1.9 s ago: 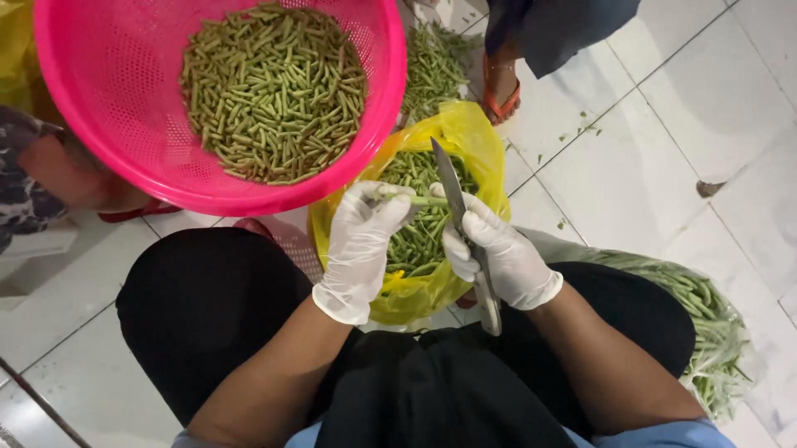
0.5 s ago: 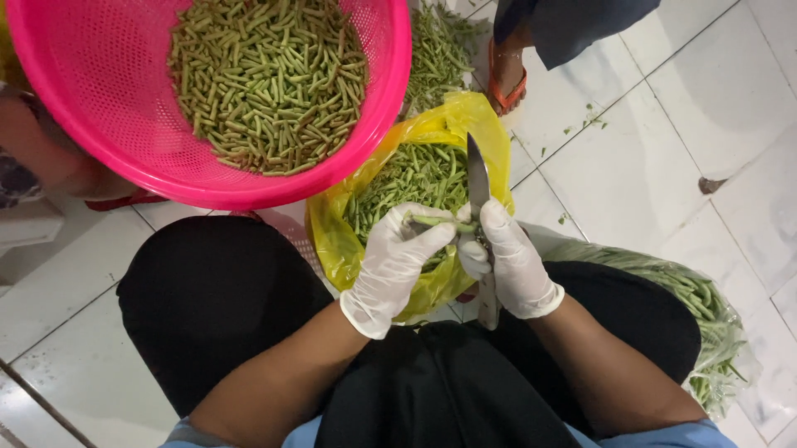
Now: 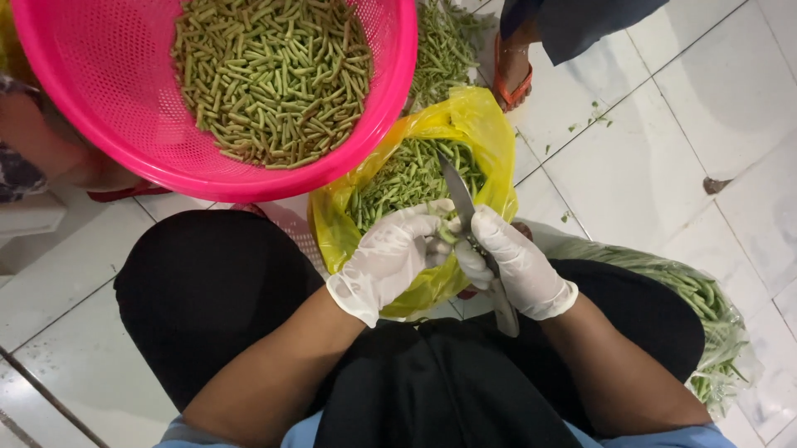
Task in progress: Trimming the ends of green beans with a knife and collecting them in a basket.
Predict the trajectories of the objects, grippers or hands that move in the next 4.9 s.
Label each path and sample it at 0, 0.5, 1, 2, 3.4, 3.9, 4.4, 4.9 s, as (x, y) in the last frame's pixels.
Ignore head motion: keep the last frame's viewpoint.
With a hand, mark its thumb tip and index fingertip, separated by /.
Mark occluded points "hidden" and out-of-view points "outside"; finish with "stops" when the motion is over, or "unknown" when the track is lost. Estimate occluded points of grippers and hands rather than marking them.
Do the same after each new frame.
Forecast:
kitchen knife with pale handle: (477, 240) (615, 199) (720, 200) (524, 226) (530, 203) (487, 228) (488, 224) (496, 211)
green bean: hidden hidden hidden (469, 213) (426, 207) (453, 208) (444, 203) hidden
left hand: (447, 225)/(456, 208) (402, 206)/(386, 139) (488, 321)/(493, 293) (460, 234)/(449, 214) (437, 209)/(440, 195) (460, 206)/(451, 201) (457, 206)/(451, 186) (410, 169)/(418, 155)
right hand: (482, 215)/(452, 227) (610, 172)/(556, 168) (752, 173)/(663, 159) (532, 204)/(479, 183) (547, 185)/(501, 156) (491, 208)/(467, 203) (500, 190)/(458, 200) (506, 165)/(462, 162)

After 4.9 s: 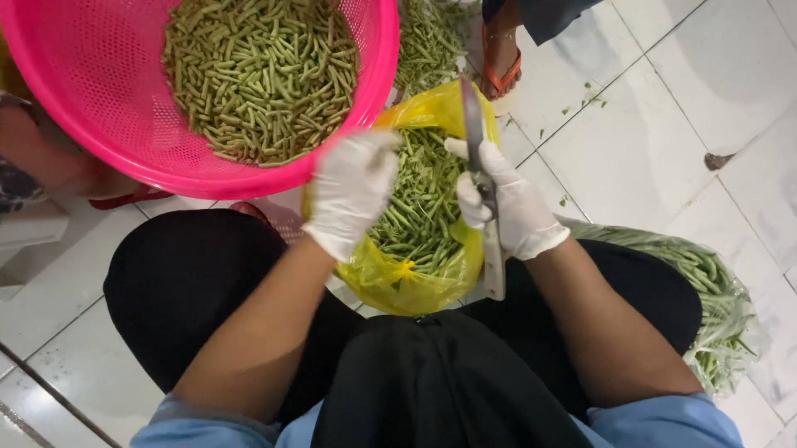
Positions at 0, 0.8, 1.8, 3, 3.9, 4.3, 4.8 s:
kitchen knife with pale handle: (483, 189) (507, 196) (479, 201) (446, 185) (300, 120) (317, 172) (316, 142)
green bean: hidden (454, 173) (446, 199) (344, 139) (250, 115) (265, 116) hidden
left hand: (395, 153)/(402, 137) (448, 198)/(442, 176) (425, 182)/(425, 192) (348, 157)/(351, 119) (261, 141)/(247, 119) (258, 142)/(251, 129) (234, 136)/(226, 123)
right hand: (489, 141)/(447, 143) (506, 173)/(471, 156) (478, 176)/(461, 189) (440, 160)/(424, 138) (275, 94)/(264, 80) (272, 151)/(260, 124) (276, 111)/(274, 83)

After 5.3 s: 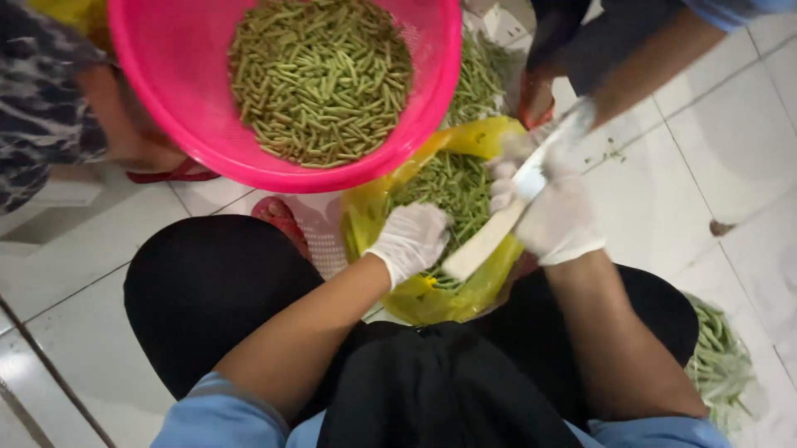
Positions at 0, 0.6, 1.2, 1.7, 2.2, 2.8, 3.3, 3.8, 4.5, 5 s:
kitchen knife with pale handle: (526, 187) (595, 214) (526, 256) (511, 223) (536, 207) (547, 204) (550, 211) (541, 220) (558, 225) (534, 204)
green bean: hidden hidden (503, 213) (486, 224) (487, 175) (456, 170) (501, 221) (519, 223) (515, 226) hidden
left hand: (449, 231)/(440, 231) (457, 210)/(454, 205) (507, 224)/(503, 210) (483, 235)/(480, 227) (489, 175)/(504, 184) (444, 165)/(454, 143) (502, 226)/(520, 222) (512, 232)/(529, 223) (509, 227)/(518, 213) (420, 124)/(418, 101)
right hand: (536, 143)/(504, 146) (622, 194)/(550, 196) (514, 233)/(509, 199) (513, 212)/(496, 209) (549, 187)/(510, 197) (571, 194)/(518, 167) (560, 224)/(522, 209) (555, 218)/(520, 225) (594, 200)/(525, 229) (541, 173)/(528, 226)

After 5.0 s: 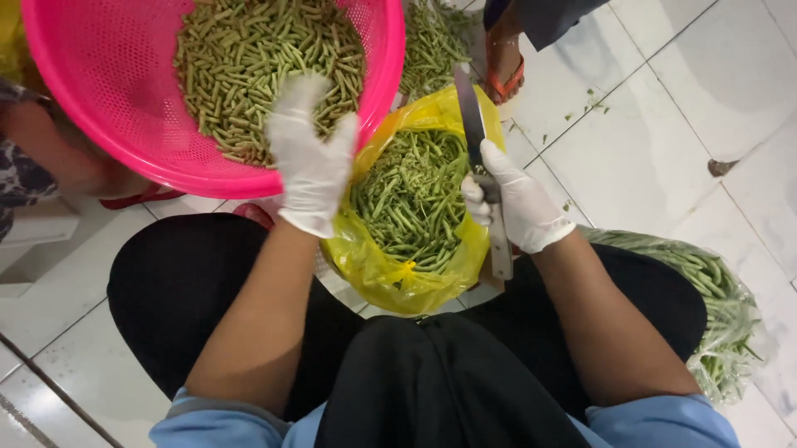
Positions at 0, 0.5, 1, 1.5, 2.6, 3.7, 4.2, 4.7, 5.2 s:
kitchen knife with pale handle: (483, 174) (529, 170) (523, 171) (490, 187) (472, 182) (481, 191) (478, 193) (475, 190) (491, 187)
green bean: hidden hidden (456, 181) (457, 201) (377, 117) (449, 192) (442, 168) hidden hidden
left hand: (347, 107)/(340, 84) (407, 242)/(407, 247) (444, 191)/(437, 179) (447, 211)/(452, 206) (382, 116)/(391, 101) (447, 184)/(427, 190) (444, 184)/(443, 163) (396, 182)/(398, 170) (408, 237)/(411, 242)
right hand: (486, 140)/(481, 199) (540, 146)/(483, 149) (541, 162)/(481, 147) (504, 177)/(480, 216) (479, 141)/(444, 160) (488, 195)/(463, 174) (500, 169)/(458, 217) (469, 170)/(460, 159) (489, 166)/(468, 173)

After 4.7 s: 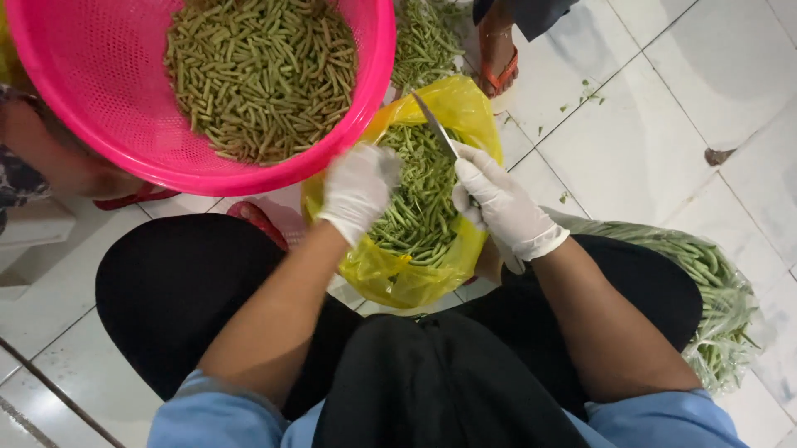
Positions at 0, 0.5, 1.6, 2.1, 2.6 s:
kitchen knife with pale handle: (467, 183) (483, 179) (466, 185) (492, 171) (491, 155)
green bean: hidden hidden (444, 190) (423, 172) (394, 150)
left hand: (389, 178)/(391, 165) (404, 233)/(407, 238) (434, 182)/(430, 187) (429, 169)/(444, 166) (388, 152)/(385, 135)
right hand: (460, 162)/(452, 152) (480, 157)/(460, 166) (468, 179)/(449, 173) (505, 141)/(462, 161) (504, 141)/(469, 183)

